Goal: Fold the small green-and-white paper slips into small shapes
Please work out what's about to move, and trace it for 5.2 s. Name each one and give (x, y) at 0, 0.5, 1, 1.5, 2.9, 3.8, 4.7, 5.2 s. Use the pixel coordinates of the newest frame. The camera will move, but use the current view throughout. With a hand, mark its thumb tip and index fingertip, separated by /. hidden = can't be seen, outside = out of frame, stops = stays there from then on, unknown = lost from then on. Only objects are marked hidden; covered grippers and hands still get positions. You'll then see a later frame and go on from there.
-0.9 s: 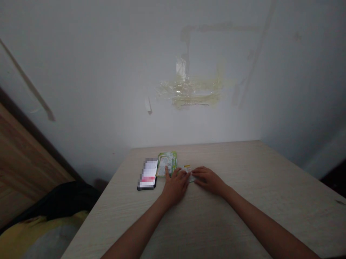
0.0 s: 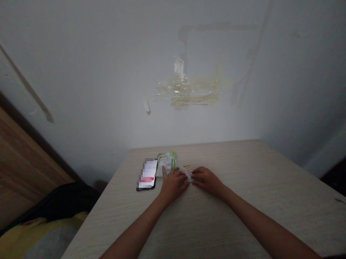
small green-and-white paper slip: (187, 173) (187, 173) (188, 172) (190, 172) (191, 172) (191, 172) (190, 172) (193, 170)
left hand: (188, 183)/(189, 179) (188, 180)/(188, 180) (187, 180)/(180, 163) (186, 180)/(187, 175) (189, 181)/(189, 178) (185, 173)/(187, 168) (186, 177)/(189, 173) (188, 179)/(191, 176)
right hand: (194, 182)/(191, 178) (194, 180)/(191, 180) (198, 174)/(195, 161) (199, 178)/(195, 172) (199, 175)/(197, 175) (198, 171)/(195, 166) (196, 175)/(193, 174) (200, 172)/(196, 170)

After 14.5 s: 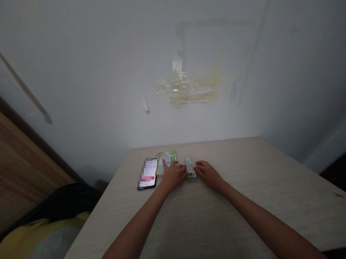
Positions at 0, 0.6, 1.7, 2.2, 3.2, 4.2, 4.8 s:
right hand: (196, 170)/(194, 169) (196, 169)/(193, 169) (193, 162)/(190, 161) (193, 161)/(190, 159) (194, 167)/(195, 170) (199, 178)/(197, 182) (198, 183)/(200, 188)

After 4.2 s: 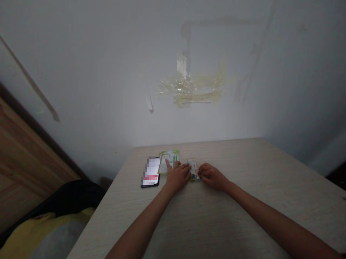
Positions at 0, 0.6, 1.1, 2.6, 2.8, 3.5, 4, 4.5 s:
right hand: (202, 177)/(199, 181) (201, 182)/(202, 188) (201, 179)/(200, 183) (199, 170)/(196, 170) (198, 167)/(196, 167) (194, 160)/(193, 159) (196, 158)/(194, 157) (195, 163)/(195, 164)

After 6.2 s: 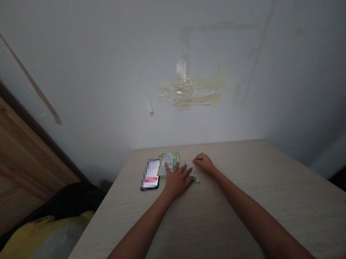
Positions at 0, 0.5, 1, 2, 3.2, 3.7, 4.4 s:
right hand: (194, 160)/(193, 161) (194, 164)/(194, 165) (196, 169)/(196, 169) (200, 178)/(199, 178) (200, 176)/(198, 177) (196, 168)/(196, 167) (194, 160)/(193, 159)

